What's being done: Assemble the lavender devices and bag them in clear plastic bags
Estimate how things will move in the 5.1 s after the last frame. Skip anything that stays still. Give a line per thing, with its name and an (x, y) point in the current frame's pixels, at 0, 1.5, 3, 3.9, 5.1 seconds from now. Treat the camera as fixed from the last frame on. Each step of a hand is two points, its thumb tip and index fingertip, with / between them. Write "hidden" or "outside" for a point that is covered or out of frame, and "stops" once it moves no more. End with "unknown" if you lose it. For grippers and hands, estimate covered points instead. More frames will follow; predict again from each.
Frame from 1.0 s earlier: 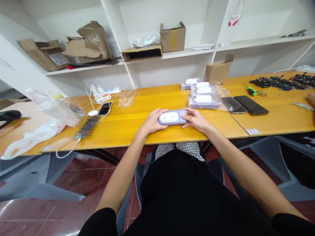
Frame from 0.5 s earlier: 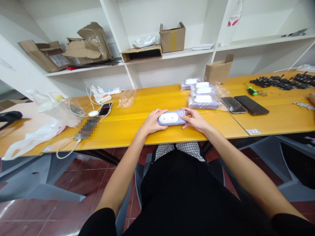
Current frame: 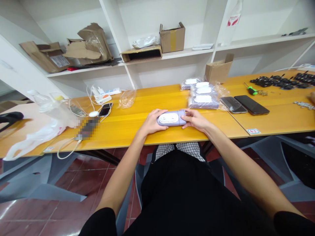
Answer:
clear plastic bag: (127, 99) (127, 99) (127, 99) (127, 99) (141, 122)
left hand: (167, 127)/(169, 111) (169, 128)/(170, 112) (155, 121)/(156, 115) (137, 110)/(136, 106) (144, 123)/(138, 110)
right hand: (180, 117)/(179, 111) (181, 117)/(181, 112) (187, 120)/(189, 113) (188, 123)/(188, 116) (181, 123)/(180, 110)

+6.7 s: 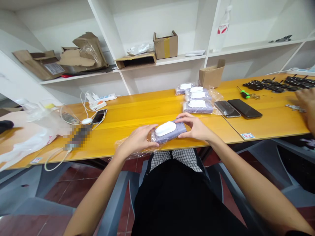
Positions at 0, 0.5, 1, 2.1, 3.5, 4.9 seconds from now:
clear plastic bag: (138, 144) (133, 144) (130, 140) (132, 142) (131, 137) (145, 130)
left hand: (158, 144)/(160, 127) (156, 135)/(154, 129) (160, 130)/(160, 131) (149, 143)/(149, 129) (157, 131)/(157, 129) (162, 133)/(159, 116)

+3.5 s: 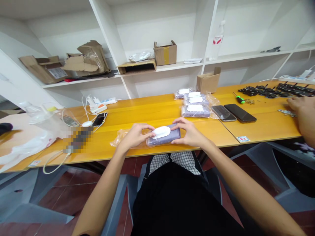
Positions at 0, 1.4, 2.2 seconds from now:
lavender device with white oval top: (164, 135) (163, 132) (142, 141)
clear plastic bag: (132, 139) (145, 133) (146, 141)
left hand: (156, 134)/(156, 132) (161, 136)/(159, 119) (166, 136)/(163, 128)
right hand: (172, 143)/(170, 132) (173, 139)/(172, 128) (166, 142)/(163, 127)

